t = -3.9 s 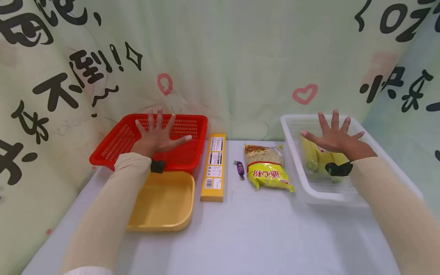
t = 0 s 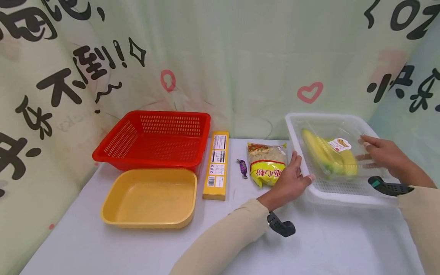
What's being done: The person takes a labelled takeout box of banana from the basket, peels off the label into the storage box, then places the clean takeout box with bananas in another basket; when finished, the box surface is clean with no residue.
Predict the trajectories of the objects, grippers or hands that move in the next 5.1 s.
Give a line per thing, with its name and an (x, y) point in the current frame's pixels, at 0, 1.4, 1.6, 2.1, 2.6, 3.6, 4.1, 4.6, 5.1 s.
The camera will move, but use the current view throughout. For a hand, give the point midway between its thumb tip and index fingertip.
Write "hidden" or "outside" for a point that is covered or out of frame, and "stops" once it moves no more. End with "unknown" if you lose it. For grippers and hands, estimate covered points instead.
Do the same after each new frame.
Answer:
clear plastic box of bananas: (333, 150) hidden (325, 141) (304, 152) (293, 166) (269, 190) (257, 208) (256, 220) (256, 227)
white banana sticker label: (340, 144) hidden (332, 135) (315, 145) (304, 161) (277, 186) (266, 206) (263, 217) (262, 224)
left hand: (310, 162) (280, 134) (265, 122) (253, 121) (247, 124) (237, 155) (225, 175) (222, 190) (222, 199)

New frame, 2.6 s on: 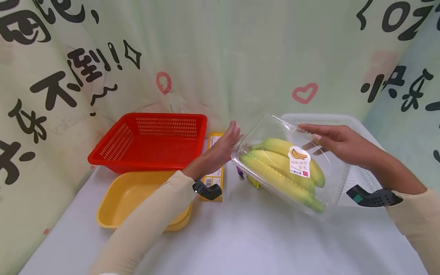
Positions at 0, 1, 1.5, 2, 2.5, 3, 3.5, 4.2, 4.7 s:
clear plastic box of bananas: (289, 166) (265, 191) (254, 209) (252, 221) (252, 227) stops
white banana sticker label: (299, 161) (272, 186) (262, 207) (259, 218) (259, 224) stops
left hand: (243, 125) (233, 156) (221, 176) (219, 191) (218, 200) (219, 204) stops
right hand: (307, 135) (276, 156) (263, 170) (258, 182) (255, 188) (254, 190) (256, 187) (263, 191) (257, 207)

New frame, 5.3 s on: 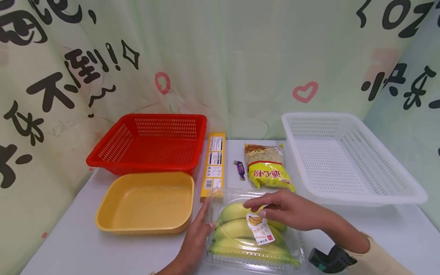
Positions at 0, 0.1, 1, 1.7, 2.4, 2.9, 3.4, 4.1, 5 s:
white banana sticker label: (260, 228) (260, 228) (260, 228) (260, 229) (261, 228) (265, 224) (259, 215) (221, 201) (189, 202)
left hand: (218, 206) (218, 206) (218, 206) (218, 206) (218, 206) (218, 205) (215, 203) (178, 193) (134, 198)
right hand: (258, 209) (257, 210) (255, 210) (258, 217) (261, 213) (264, 208) (260, 202) (225, 190) (195, 191)

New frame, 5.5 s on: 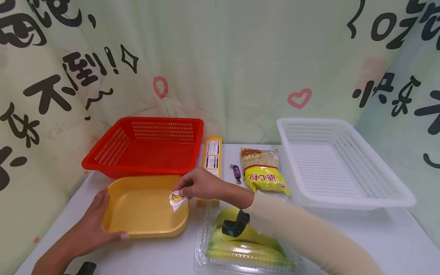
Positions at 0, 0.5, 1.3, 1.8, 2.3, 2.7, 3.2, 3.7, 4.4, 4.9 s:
white banana sticker label: (178, 200) (173, 193) (178, 209) stops
left hand: (128, 208) (127, 208) (127, 208) (127, 209) (129, 206) (148, 200) (178, 209) (197, 219) (212, 231) (217, 231)
right hand: (184, 191) (180, 186) (180, 188) (192, 189) (221, 180) (240, 176) (264, 184) (274, 190) (283, 196) (284, 198)

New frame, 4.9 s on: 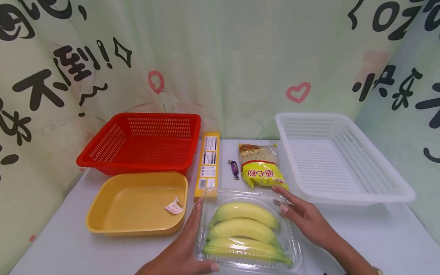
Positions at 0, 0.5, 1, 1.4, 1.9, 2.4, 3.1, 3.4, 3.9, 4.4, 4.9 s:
clear plastic box of bananas: (245, 230) (244, 228) (238, 220) (232, 205) (217, 187) (204, 172) (195, 163) (186, 157) (172, 147) (160, 143) (153, 138)
left hand: (214, 229) (214, 224) (206, 220) (200, 205) (186, 180) (173, 169) (164, 162) (156, 155) (144, 147) (135, 141) (129, 136)
right hand: (282, 194) (280, 193) (275, 183) (271, 170) (261, 153) (254, 152) (241, 152) (234, 147) (217, 139) (203, 134) (191, 133)

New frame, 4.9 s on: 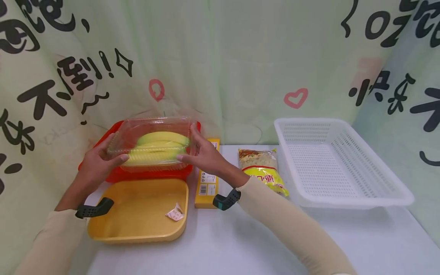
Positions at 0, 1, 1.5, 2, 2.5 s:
right hand: (191, 139) (187, 143) (184, 146) (181, 150) (181, 151)

